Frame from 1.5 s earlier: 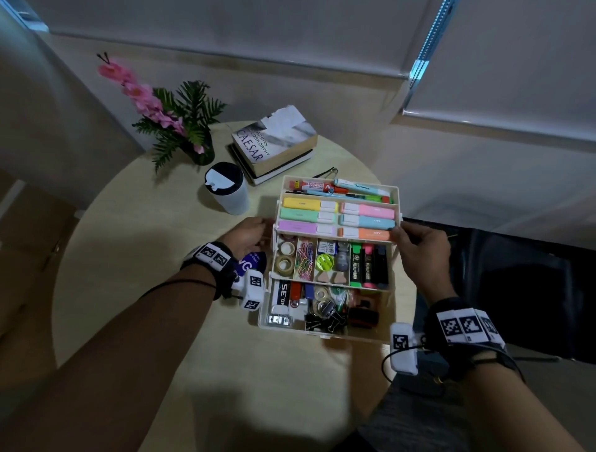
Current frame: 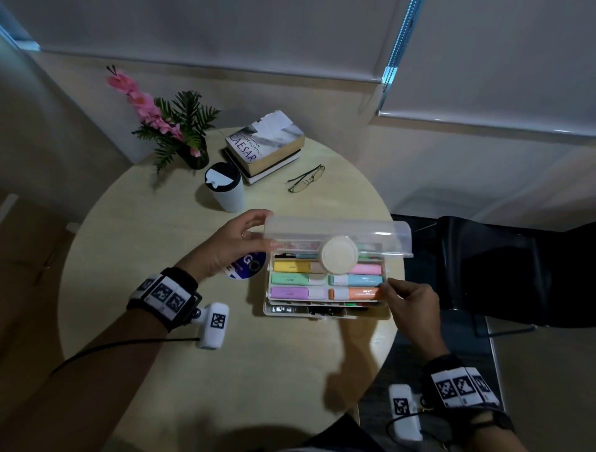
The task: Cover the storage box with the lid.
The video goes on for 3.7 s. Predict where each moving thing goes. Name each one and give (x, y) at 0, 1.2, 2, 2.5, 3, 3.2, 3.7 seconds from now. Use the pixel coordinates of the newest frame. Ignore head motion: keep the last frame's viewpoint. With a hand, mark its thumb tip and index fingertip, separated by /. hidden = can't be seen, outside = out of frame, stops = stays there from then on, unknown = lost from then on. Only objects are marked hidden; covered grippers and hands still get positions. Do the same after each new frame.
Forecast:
clear plastic stationery box with hinged lid: (331, 270) (321, 269) (303, 235) stops
left hand: (276, 243)/(274, 216) (267, 298)/(265, 254) (297, 271)/(294, 273) (299, 265)/(307, 269) (285, 266)/(308, 275) (276, 262)/(295, 274) (233, 261)/(240, 271)
right hand: (383, 285)/(378, 288) (371, 280)/(367, 272) (350, 241)/(354, 238) (351, 241)/(355, 239) (351, 241)/(354, 239) (351, 241)/(355, 239) (369, 243)/(352, 251)

